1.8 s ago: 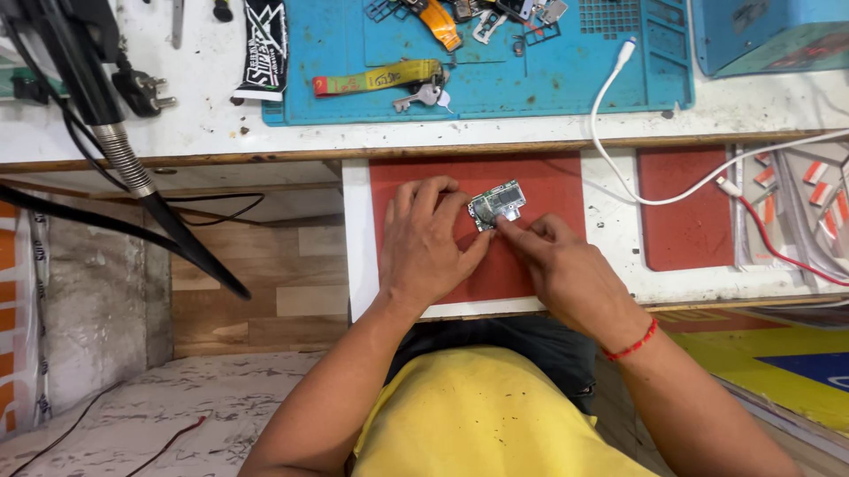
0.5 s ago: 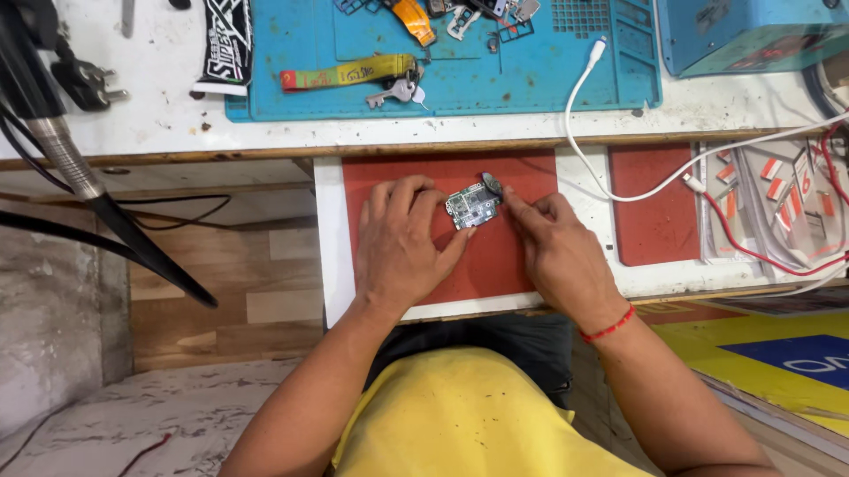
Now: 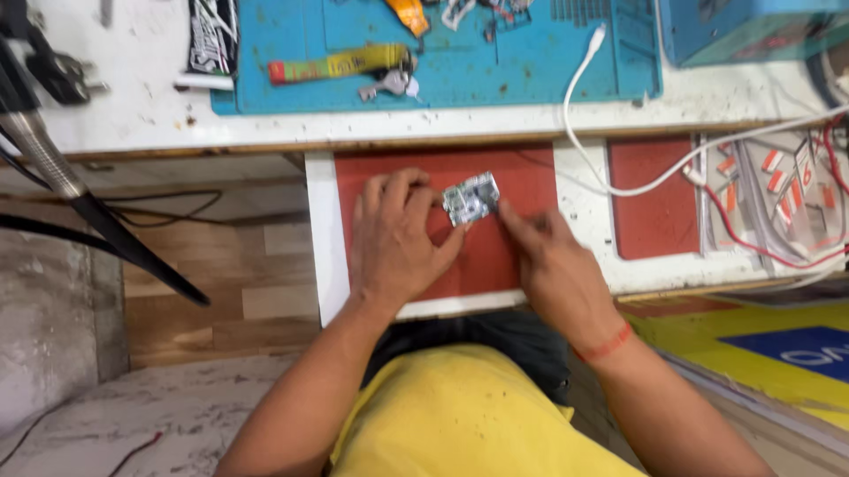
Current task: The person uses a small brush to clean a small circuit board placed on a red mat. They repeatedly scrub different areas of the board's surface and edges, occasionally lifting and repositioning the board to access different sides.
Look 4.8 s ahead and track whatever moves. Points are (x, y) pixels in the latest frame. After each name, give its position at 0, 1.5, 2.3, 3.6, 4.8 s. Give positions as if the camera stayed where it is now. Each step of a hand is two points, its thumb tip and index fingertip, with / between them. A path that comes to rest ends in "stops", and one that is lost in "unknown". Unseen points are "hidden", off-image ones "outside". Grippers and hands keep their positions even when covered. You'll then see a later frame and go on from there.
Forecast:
small purple brush: (504, 212) (502, 184) (479, 207) (497, 206) (510, 201)
left hand: (461, 230)/(435, 204) (457, 230)/(433, 184) (462, 235)/(437, 203) (465, 236)/(435, 205) (463, 215)/(447, 198)
right hand: (528, 248)/(503, 203) (520, 214)/(502, 173) (510, 244)/(479, 198) (519, 241)/(493, 195) (514, 233)/(513, 189)

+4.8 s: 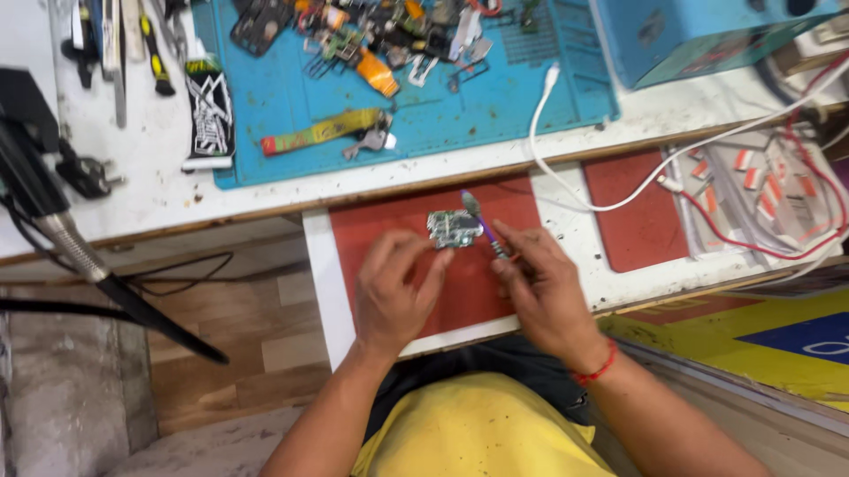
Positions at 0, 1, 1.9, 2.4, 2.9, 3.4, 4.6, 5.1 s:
small green circuit board: (452, 229) (445, 239) (434, 224) (435, 228) (433, 231) (421, 258) stops
small purple brush: (491, 236) (439, 294) (426, 254) (430, 264) (429, 263) (415, 285) (404, 276) (395, 266)
left hand: (448, 255)/(431, 242) (418, 327)/(422, 289) (405, 282)/(415, 255) (401, 300)/(418, 262) (399, 291)/(416, 256) (407, 319)/(410, 287) (391, 312)/(404, 287) (383, 307)/(394, 281)
right hand: (500, 264)/(492, 224) (471, 278)/(450, 258) (457, 248)/(453, 206) (465, 236)/(459, 204) (468, 241)/(460, 197) (460, 268)/(435, 236) (456, 264)/(438, 226) (453, 262)/(440, 230)

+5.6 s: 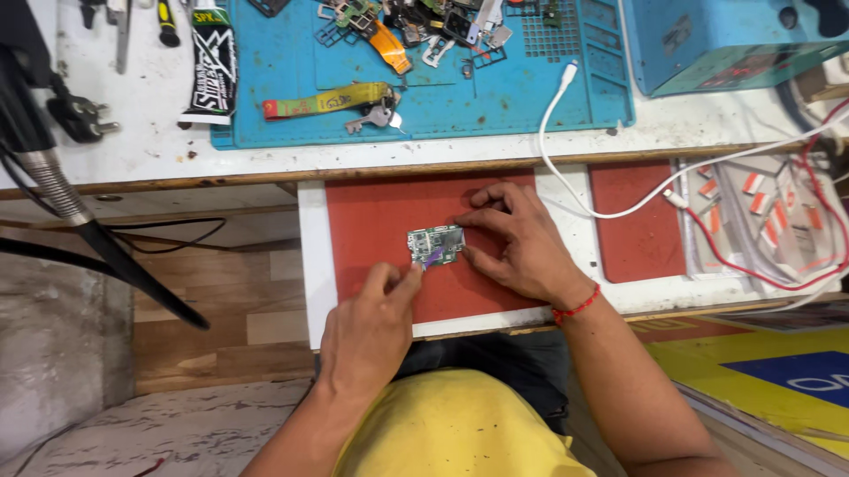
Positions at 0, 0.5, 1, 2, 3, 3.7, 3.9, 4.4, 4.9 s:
small green circuit board: (435, 245) (436, 245) (436, 247) (440, 244) (440, 244) (453, 239) (453, 237) (443, 238) (438, 236)
right hand: (468, 251)/(459, 217) (469, 249)/(460, 214) (471, 253)/(456, 218) (476, 251)/(462, 217) (476, 254)/(462, 212) (466, 257)/(476, 221) (465, 255)/(473, 219) (472, 250)/(470, 219) (470, 248)/(464, 215)

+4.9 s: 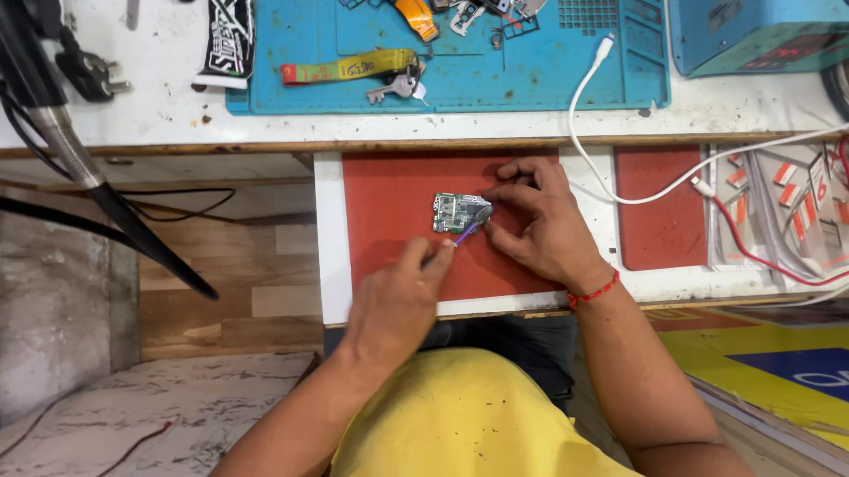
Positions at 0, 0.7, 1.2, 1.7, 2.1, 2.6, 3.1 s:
small green circuit board: (462, 213) (469, 214) (470, 208) (467, 213) (466, 197) (465, 208) (465, 208)
small purple brush: (458, 240) (436, 234) (443, 237) (432, 232) (440, 220) (417, 209) (420, 219)
left hand: (419, 264)/(440, 234) (410, 257)/(425, 238) (407, 255)/(424, 232) (413, 259)/(426, 239) (417, 251)/(434, 231) (396, 247)/(414, 225) (394, 248)/(411, 224)

